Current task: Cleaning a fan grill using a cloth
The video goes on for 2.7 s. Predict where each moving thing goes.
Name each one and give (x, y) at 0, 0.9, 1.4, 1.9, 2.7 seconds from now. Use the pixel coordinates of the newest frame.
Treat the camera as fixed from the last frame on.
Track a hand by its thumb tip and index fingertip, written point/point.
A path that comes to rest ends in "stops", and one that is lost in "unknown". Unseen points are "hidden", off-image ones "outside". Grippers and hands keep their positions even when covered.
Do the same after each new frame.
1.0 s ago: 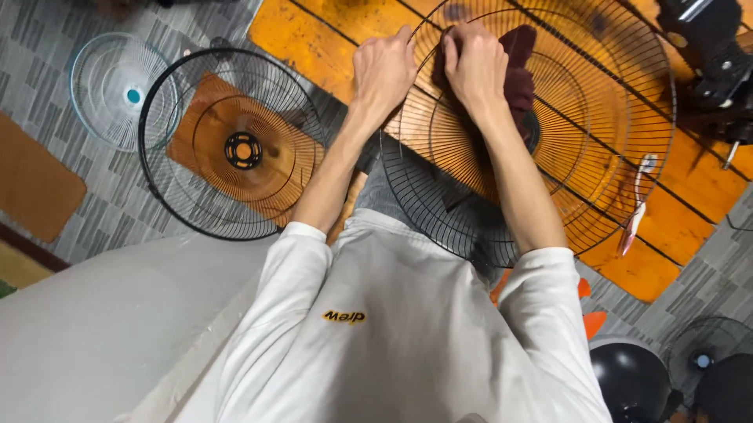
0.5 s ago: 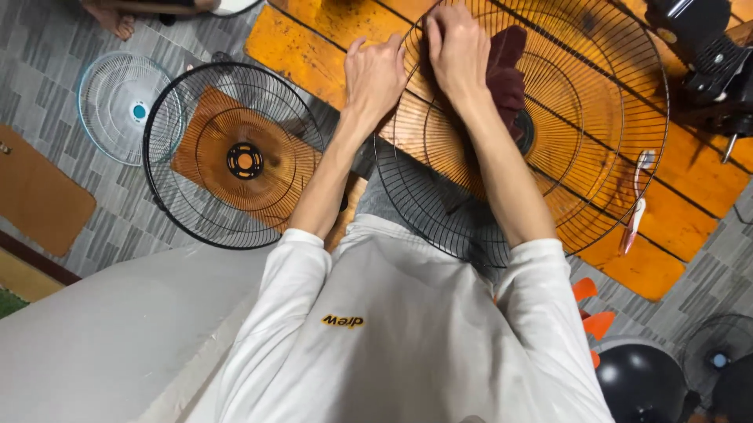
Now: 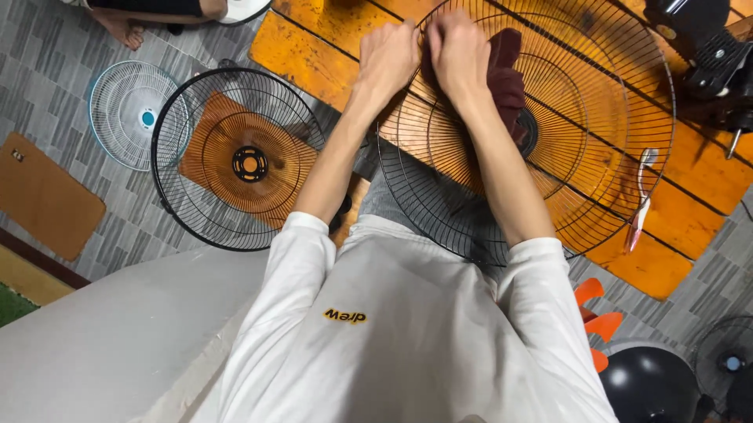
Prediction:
left hand: (414, 30)/(408, 39) (411, 32)/(411, 33) (412, 32)/(408, 35) (412, 34)/(408, 29) (422, 23)/(424, 18)

